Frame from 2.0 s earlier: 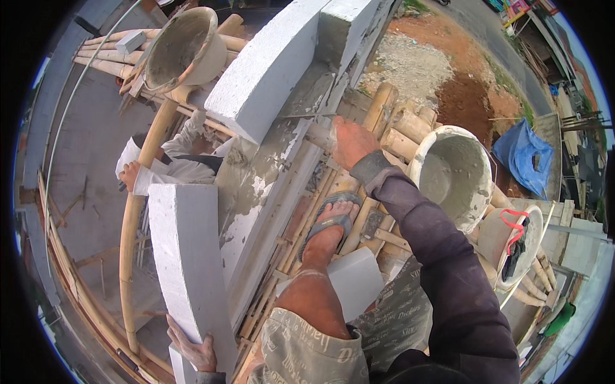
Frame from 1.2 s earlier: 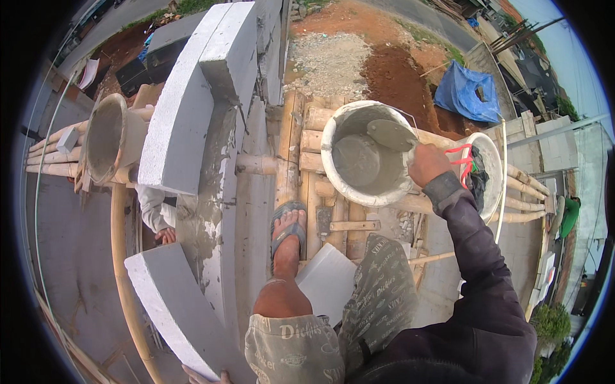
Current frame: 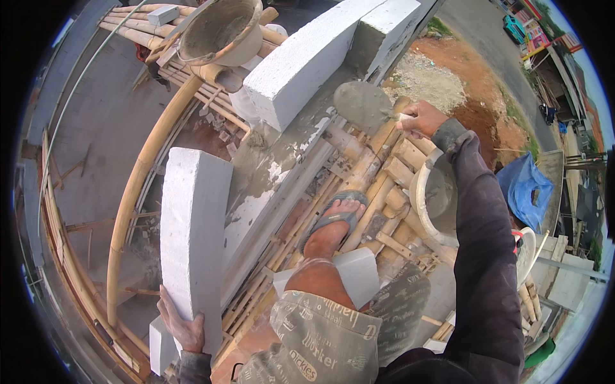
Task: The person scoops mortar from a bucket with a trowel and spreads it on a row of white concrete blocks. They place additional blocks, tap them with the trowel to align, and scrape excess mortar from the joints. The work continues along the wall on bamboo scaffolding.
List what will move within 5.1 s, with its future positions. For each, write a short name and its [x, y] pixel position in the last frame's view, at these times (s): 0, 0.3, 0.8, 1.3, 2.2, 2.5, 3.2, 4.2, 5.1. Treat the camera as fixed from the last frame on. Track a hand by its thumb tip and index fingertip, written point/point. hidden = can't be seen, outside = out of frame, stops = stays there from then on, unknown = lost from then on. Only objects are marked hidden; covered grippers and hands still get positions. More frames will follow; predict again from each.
white concrete block: [195, 245] [195, 241] [194, 242] [194, 245] [194, 246] [195, 241] [196, 237] [191, 252] [206, 212]
round-bladed mortar trowel: [368, 108] [312, 122] [270, 176] [292, 184] [445, 199] [429, 179] [259, 189] [433, 135] [451, 196]
left hand: [199, 317]/[160, 286] [200, 317]/[161, 285] [201, 316]/[161, 285] [200, 314]/[160, 283] [197, 312]/[160, 282] [199, 314]/[160, 283] [202, 312]/[161, 282] [196, 300]/[159, 261] [193, 320]/[138, 248]
right hand: [403, 127]/[406, 126] [351, 132]/[348, 119] [299, 185]/[294, 184] [343, 209]/[344, 194] [465, 212]/[469, 214] [464, 199]/[468, 203] [293, 193]/[293, 190] [457, 183]/[458, 181] [382, 237]/[378, 222]

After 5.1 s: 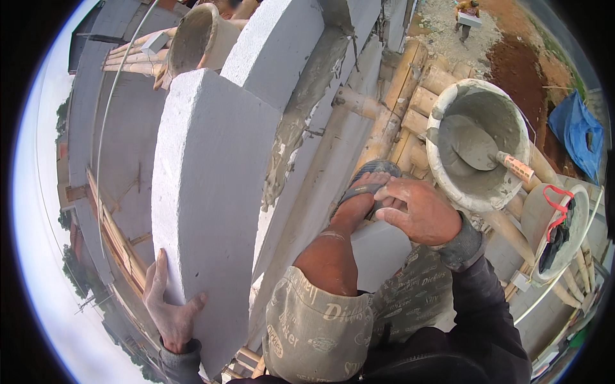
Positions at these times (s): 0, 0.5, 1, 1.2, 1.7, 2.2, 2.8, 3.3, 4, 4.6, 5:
white concrete block: [209, 211] [263, 147] [292, 93] [297, 88] [293, 83] [295, 79] [280, 111] [276, 119] [284, 90] stops
wooden-handled hatchet hammer: [419, 202] [419, 202] [419, 202] [419, 202] [419, 202] [419, 202] [419, 202] [418, 199] [351, 22] outside outside
left hand: [204, 300]/[161, 249] [246, 248]/[218, 192] [271, 146]/[257, 96] [274, 136]/[260, 87] [270, 131]/[259, 83] [275, 126]/[264, 80] [259, 168]/[231, 116] [263, 163]/[237, 116] [263, 164]/[237, 114] [263, 163]/[236, 114] [260, 155]/[240, 100]
right hand: [386, 213]/[385, 194] [296, 203]/[307, 193] [289, 139]/[307, 133] [291, 131]/[313, 124] [290, 130]/[315, 120] [290, 124]/[315, 114] [314, 137]/[330, 122] [428, 218]/[432, 199] [367, 68]/[383, 49] [351, 5]/outside [353, 11]/outside

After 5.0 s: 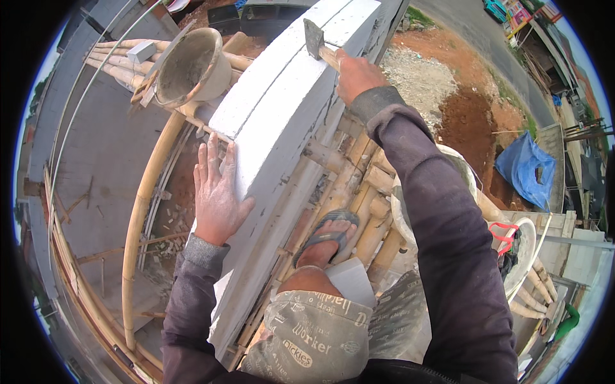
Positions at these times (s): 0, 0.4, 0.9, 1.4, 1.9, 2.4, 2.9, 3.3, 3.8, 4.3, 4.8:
white concrete block: [279, 139] [285, 121] [287, 124] [251, 231] stops
wooden-handled hatchet hammer: [325, 52] [326, 46] [334, 28] [343, 194] [372, 206] [370, 202] [369, 203] [279, 225] [288, 203] [315, 147] [301, 173]
left hand: [242, 198]/[233, 142] [289, 124]/[281, 83] [288, 124]/[281, 82] [293, 116]/[287, 81] [268, 111]/[260, 92] [250, 107]/[245, 93] [274, 104]/[276, 93] [295, 94]/[296, 76] [298, 104]/[293, 67] [296, 106]/[287, 69] [295, 106]/[288, 71]
right hand: [347, 76]/[342, 56] [346, 71]/[345, 51] [346, 63]/[345, 40] [366, 209]/[360, 182] [372, 218]/[381, 209] [374, 216]/[381, 205] [375, 218]/[377, 209] [273, 212]/[271, 211] [286, 190]/[285, 190] [310, 141]/[308, 140] [294, 166]/[293, 167]

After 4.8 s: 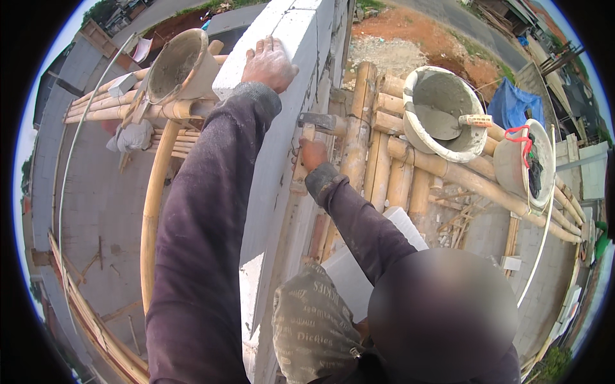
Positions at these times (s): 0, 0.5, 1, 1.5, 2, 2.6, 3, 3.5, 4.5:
white concrete block: [276, 139] [276, 139] [276, 139] [276, 139] [246, 177] [246, 176] [247, 190] [252, 162] [252, 149]
wooden-handled hatchet hammer: [309, 134] [330, 43] [302, 17] [311, 11] [312, 11] [288, 28] [248, 120] [251, 300] [359, 59]
left hand: [289, 66]/[275, 40] [291, 66]/[274, 39] [294, 78]/[272, 49] [271, 273]/[230, 261] [274, 241]/[239, 238] [273, 237]/[239, 235] [272, 236]/[242, 234] [274, 231]/[244, 231] [276, 235]/[241, 234]
right hand: [300, 137]/[299, 140] [325, 63]/[335, 60] [313, 26]/[314, 22] [318, 24]/[320, 16] [319, 20]/[322, 14] [301, 42]/[302, 28] [275, 148]/[262, 115] [289, 313]/[258, 295] [344, 62]/[341, 64]

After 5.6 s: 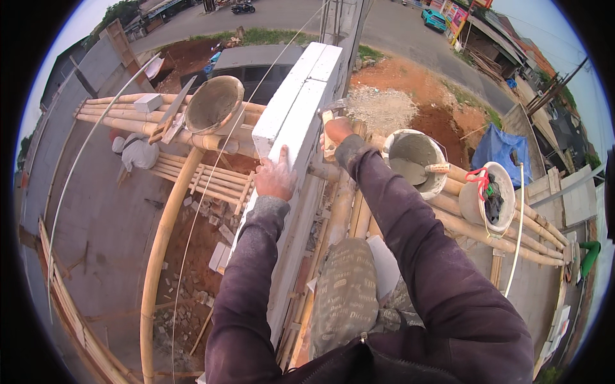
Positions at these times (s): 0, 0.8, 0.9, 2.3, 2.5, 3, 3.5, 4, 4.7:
white concrete block: [293, 158] [290, 164] [293, 162] [296, 154] [298, 148] [293, 145] [296, 145] [293, 151] [293, 151]
wooden-handled hatchet hammer: [329, 119] [312, 88] [306, 101] [339, 176] [318, 98] [280, 118] [295, 102] [296, 103] [308, 68]
left hand: [293, 173]/[282, 147] [292, 177]/[282, 150] [292, 177]/[282, 150] [293, 173]/[271, 139] [295, 172]/[270, 138] [296, 174]/[272, 138] [297, 173]/[273, 140] [302, 161]/[276, 131] [304, 151]/[281, 128]
right hand: [325, 124]/[323, 124] [322, 126]/[320, 100] [320, 130]/[317, 104] [356, 208]/[356, 198] [327, 136]/[332, 120] [294, 133]/[293, 114] [308, 119]/[306, 105] [308, 119]/[308, 101] [315, 88]/[316, 73]

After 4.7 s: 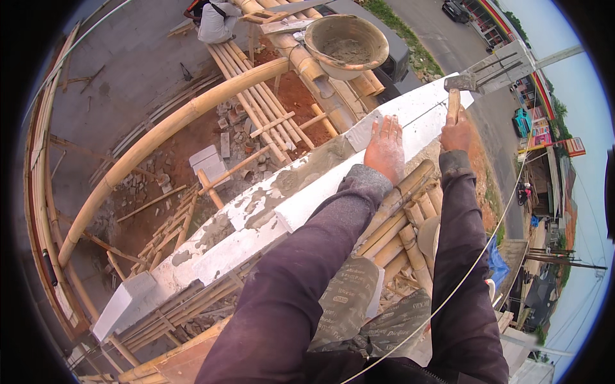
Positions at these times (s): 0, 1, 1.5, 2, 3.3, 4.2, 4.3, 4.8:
wooden-handled hatchet hammer: [455, 98] [442, 101] [437, 110] [432, 156] [452, 118] [273, 243] [258, 259] [279, 268]
left hand: [397, 159]/[397, 123] [394, 163]/[394, 125] [392, 168]/[392, 122] [380, 163]/[387, 119] [382, 164]/[388, 120] [385, 158]/[388, 115] stops
right hand: [445, 118]/[455, 107] [441, 124]/[456, 109] [430, 135]/[443, 120] [415, 175]/[426, 168] [445, 141]/[452, 131] [281, 280]/[280, 275] [278, 281]/[276, 277] [286, 305]/[283, 299]

